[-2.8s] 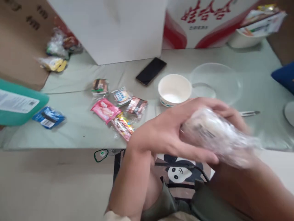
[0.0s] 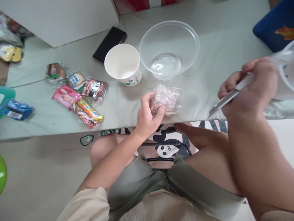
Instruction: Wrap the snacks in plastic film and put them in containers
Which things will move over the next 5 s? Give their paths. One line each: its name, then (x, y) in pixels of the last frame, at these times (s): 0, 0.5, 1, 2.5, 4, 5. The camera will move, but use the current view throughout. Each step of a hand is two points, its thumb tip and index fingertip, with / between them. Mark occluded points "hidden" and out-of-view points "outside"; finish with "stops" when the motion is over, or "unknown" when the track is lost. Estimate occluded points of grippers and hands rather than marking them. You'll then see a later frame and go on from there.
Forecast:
tan snack packets with barcode: (166, 101) (162, 100) (166, 103) (164, 103) (160, 105) (223, 30)
clear plastic film sheet: (167, 99) (164, 99) (148, 104) (144, 106) (154, 113) (164, 110)
white utility knife: (235, 93) (208, 85) (208, 83) stops
left hand: (163, 108)/(153, 94) (159, 100)/(157, 103) (127, 108)/(127, 111) (122, 101)/(122, 106) (143, 110)/(147, 91) (143, 113)/(150, 93)
right hand: (249, 63)/(246, 74) (201, 79)/(203, 71) (176, 110)/(165, 96) (176, 105)/(169, 100) (165, 111)/(154, 98) (235, 32)/(239, 16)

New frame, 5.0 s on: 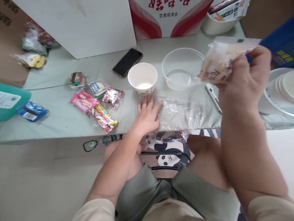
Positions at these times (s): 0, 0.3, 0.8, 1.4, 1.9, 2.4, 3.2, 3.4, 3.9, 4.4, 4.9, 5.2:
tan snack packets with barcode: (223, 60) (183, 71) stops
clear plastic film sheet: (174, 117) (175, 117) (176, 117) (181, 112) (180, 115) (181, 115) (186, 107) (186, 108) (183, 108) stops
left hand: (155, 119)/(161, 101) (154, 119)/(160, 102) (154, 119)/(161, 101) (153, 121)/(163, 101) (153, 121)/(163, 100) (154, 120)/(164, 101) (163, 138)/(170, 116) (160, 120)/(163, 122) (157, 104)/(158, 109) (166, 122)/(166, 117) (161, 108)/(156, 96) (162, 107)/(161, 100)
right hand: (232, 63)/(235, 54) (212, 64)/(221, 49) (196, 107)/(204, 92) (208, 94)/(210, 92) (195, 133)/(187, 131) (205, 137)/(207, 139) (216, 105)/(223, 102) (213, 104)/(219, 100) (216, 105)/(217, 97) (216, 104)/(217, 94) (218, 104)/(219, 92) (218, 103)/(218, 92)

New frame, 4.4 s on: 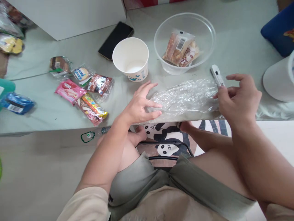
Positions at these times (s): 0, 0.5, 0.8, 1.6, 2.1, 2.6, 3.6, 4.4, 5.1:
clear plastic film sheet: (183, 99) (181, 98) (181, 98) (181, 99) (177, 97) (178, 93) (179, 95) (184, 97) (182, 102)
left hand: (161, 113)/(161, 108) (153, 97)/(149, 83) (154, 95)/(154, 88) (146, 90)/(145, 94) (145, 82)/(141, 84) (149, 86)/(142, 76) (146, 98)/(148, 91) (161, 106)/(160, 102) (162, 119)/(165, 115)
right hand: (220, 91)/(223, 79) (223, 91)/(226, 76) (223, 89)/(225, 76) (223, 90)/(224, 78) (215, 95)/(218, 80) (217, 93)/(217, 78) (215, 95)/(220, 76) (181, 117)/(177, 118) (175, 126)/(175, 129)

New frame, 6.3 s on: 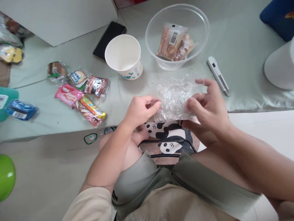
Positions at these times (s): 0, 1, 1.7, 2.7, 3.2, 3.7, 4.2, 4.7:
clear plastic film sheet: (175, 100) (173, 100) (173, 93) (171, 96) (169, 116) (171, 96) (166, 105) (140, 91)
left hand: (160, 104)/(161, 104) (158, 100)/(158, 88) (156, 103)/(159, 104) (159, 94)/(160, 90) (153, 92)/(152, 88) (170, 101)/(166, 99) (153, 94)/(156, 97) (134, 96)/(129, 88)
right hand: (188, 101)/(190, 84) (177, 120)/(175, 114) (184, 109)/(183, 102) (180, 104)/(173, 101) (176, 117)/(169, 118) (169, 102)/(170, 101) (170, 94)/(170, 98) (153, 96)/(153, 85)

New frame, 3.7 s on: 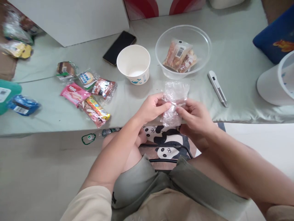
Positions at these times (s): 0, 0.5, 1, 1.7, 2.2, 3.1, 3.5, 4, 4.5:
clear plastic film sheet: (175, 103) (170, 110) (148, 95) (134, 62) (130, 61) stops
white utility knife: (217, 88) (217, 88) (217, 88) (217, 88) (217, 88) (217, 88) (217, 83) (221, 81) (206, 108)
film-wrapped red-brown snack packet: (104, 88) (104, 88) (104, 88) (104, 88) (104, 88) (93, 76) (136, 87) (159, 98) (160, 98)
left hand: (174, 107)/(170, 105) (160, 100)/(162, 102) (141, 100)/(137, 92) (126, 66)/(134, 66) (91, 74)/(91, 66) (87, 72)/(81, 46) (140, 94)/(126, 63) (163, 101)/(157, 80) (159, 101)/(156, 83)
right hand: (173, 108)/(173, 107) (175, 101)/(175, 104) (159, 101)/(160, 91) (158, 101)/(155, 92) (138, 105)/(133, 98) (178, 95)/(176, 90) (213, 88)/(217, 86) (208, 91)/(207, 87) (191, 107)/(188, 103)

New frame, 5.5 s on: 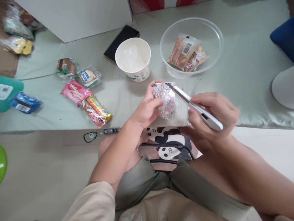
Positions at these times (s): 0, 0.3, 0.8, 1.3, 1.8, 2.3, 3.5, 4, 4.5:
white utility knife: (195, 107) (188, 113) (246, 98) (221, 83) stops
film-wrapped red-brown snack packet: (164, 99) (159, 94) (159, 96) (163, 97) (173, 99) (175, 103) (162, 105) (163, 102) (163, 102)
left hand: (165, 104)/(161, 83) (159, 99)/(152, 76) (157, 99)/(151, 83) (161, 105)/(161, 97) (168, 106)/(168, 97) (176, 102)/(171, 98) (141, 95)/(139, 92) (159, 103)/(160, 99) (157, 108)/(161, 101)
right hand: (190, 110)/(187, 105) (182, 117)/(176, 113) (252, 75)/(256, 83) (221, 81)/(241, 59) (180, 106)/(179, 97) (182, 111)/(179, 112) (167, 112)/(169, 105) (171, 108)/(171, 110) (173, 110)/(172, 111)

